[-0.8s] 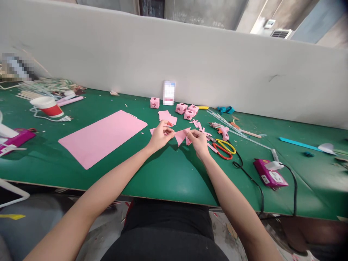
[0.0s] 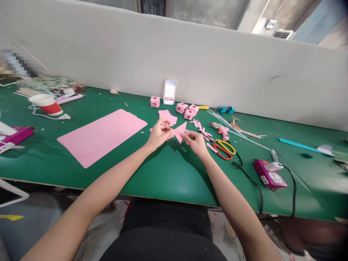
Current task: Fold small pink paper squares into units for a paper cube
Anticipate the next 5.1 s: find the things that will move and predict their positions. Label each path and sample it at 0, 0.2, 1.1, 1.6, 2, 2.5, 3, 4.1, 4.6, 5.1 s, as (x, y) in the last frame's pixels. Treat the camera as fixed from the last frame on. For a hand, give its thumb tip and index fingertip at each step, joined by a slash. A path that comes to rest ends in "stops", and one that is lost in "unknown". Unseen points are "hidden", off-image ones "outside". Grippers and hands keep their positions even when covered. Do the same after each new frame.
small folded pink paper triangle: (180, 132) (179, 132) (178, 130) (176, 129) (175, 127) (174, 128) (176, 123) (180, 126) (179, 136) hidden
left hand: (174, 131)/(168, 125) (174, 130)/(168, 125) (173, 128)/(166, 124) (172, 127)/(165, 123) (170, 127)/(164, 123) (169, 127)/(163, 122) (170, 124)/(164, 120) (174, 127)/(170, 123) (178, 133)/(175, 121) (177, 136)/(181, 128)
right hand: (180, 134)/(182, 139) (180, 133)/(181, 139) (176, 137)/(176, 142) (175, 138)/(175, 143) (176, 136)/(175, 141) (175, 138)/(175, 142) (183, 129)/(179, 138) (184, 130)/(183, 132) (182, 136)/(180, 137) (180, 138)/(178, 137)

